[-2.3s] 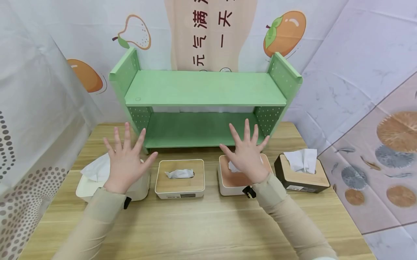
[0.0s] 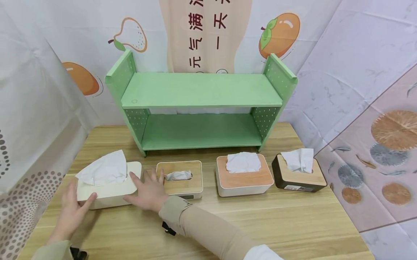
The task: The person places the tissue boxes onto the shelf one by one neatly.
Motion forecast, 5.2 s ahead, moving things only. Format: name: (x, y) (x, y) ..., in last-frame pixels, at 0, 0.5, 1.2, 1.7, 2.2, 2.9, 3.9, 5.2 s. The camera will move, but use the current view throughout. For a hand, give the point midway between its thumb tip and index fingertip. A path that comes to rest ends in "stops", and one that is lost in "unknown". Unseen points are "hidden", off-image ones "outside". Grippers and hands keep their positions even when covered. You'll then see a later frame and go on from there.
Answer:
cream tissue box: (109, 186) (109, 186) (103, 182) (101, 178) (105, 168) (118, 142) (165, 100) (165, 84)
left hand: (77, 188) (81, 190) (76, 189) (74, 186) (80, 178) (87, 157) (134, 109) (136, 79)
right hand: (122, 185) (123, 186) (118, 183) (118, 179) (123, 170) (140, 147) (186, 108) (182, 79)

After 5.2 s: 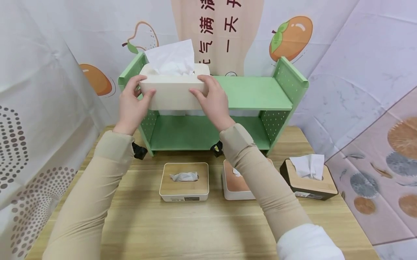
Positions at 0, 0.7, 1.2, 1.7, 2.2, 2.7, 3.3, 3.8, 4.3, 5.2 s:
cream tissue box: (175, 86) (174, 81) (174, 78) stops
left hand: (148, 81) (147, 74) (147, 71) (148, 70) (141, 65) (149, 88) (156, 126) (159, 148) (168, 174) (169, 182)
right hand: (191, 81) (190, 75) (190, 72) (191, 71) (199, 71) (200, 87) (202, 123) (203, 145) (192, 168) (192, 182)

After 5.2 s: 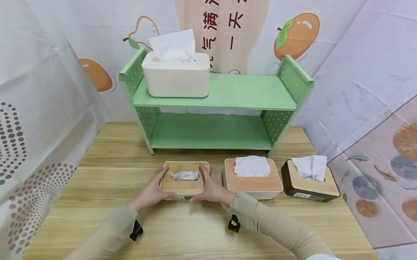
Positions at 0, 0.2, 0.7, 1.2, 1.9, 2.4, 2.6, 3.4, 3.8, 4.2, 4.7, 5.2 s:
white tissue box with bamboo lid: (184, 181) (185, 181) (185, 181) (185, 181) (183, 172) (184, 153) (189, 144) (220, 117) (242, 102) (252, 97) stops
left hand: (170, 181) (170, 182) (170, 182) (171, 183) (168, 174) (165, 159) (167, 154) (193, 132) (215, 114) (227, 106) (229, 102) (230, 98)
right hand: (193, 182) (193, 183) (194, 182) (193, 182) (192, 174) (195, 158) (200, 150) (235, 126) (256, 112) (267, 104) (266, 99) (266, 94)

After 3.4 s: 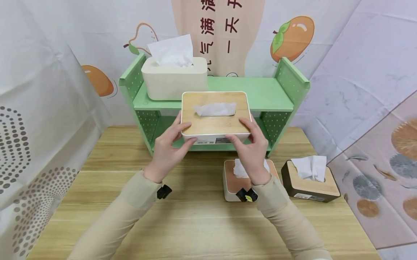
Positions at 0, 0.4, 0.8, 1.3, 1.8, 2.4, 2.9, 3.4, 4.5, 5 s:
white tissue box with bamboo lid: (216, 118) (237, 103) (247, 98) (248, 97) (247, 95) (247, 90) (247, 86) (247, 83) stops
left hand: (191, 133) (212, 116) (224, 107) (226, 104) (227, 100) (228, 93) (228, 90) (228, 86) (229, 82) (232, 94)
right hand: (232, 127) (252, 112) (263, 105) (262, 100) (262, 96) (260, 89) (261, 86) (261, 84) (263, 80) (264, 92)

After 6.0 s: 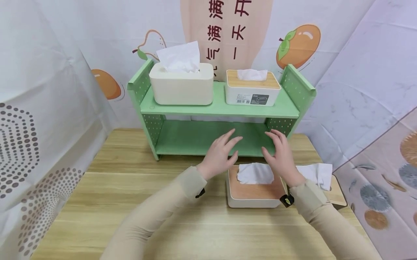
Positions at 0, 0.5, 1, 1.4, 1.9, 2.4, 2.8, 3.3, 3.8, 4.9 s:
white tissue box with orange-brown lid: (256, 186) (256, 186) (256, 186) (256, 186) (255, 186) (255, 186) (256, 185) (256, 185) (257, 185) (229, 164)
left hand: (239, 145) (237, 161) (231, 172) (237, 180) (241, 185) (239, 189) (238, 189) (239, 188) (239, 188) (208, 168)
right hand: (265, 141) (272, 159) (277, 173) (276, 181) (272, 186) (272, 187) (272, 188) (272, 189) (271, 189) (245, 169)

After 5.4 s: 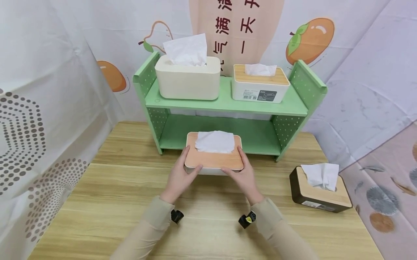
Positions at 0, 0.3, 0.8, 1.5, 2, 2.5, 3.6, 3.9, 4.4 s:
white tissue box with orange-brown lid: (214, 153) (203, 149) (193, 147) (188, 142) (188, 138) (188, 138) (185, 131) (184, 128) (185, 127)
left hand: (193, 156) (184, 152) (173, 150) (170, 142) (170, 140) (170, 141) (176, 148) (177, 143) (178, 142)
right hand: (230, 157) (218, 152) (206, 148) (201, 140) (201, 137) (201, 149) (200, 148) (200, 143) (200, 141)

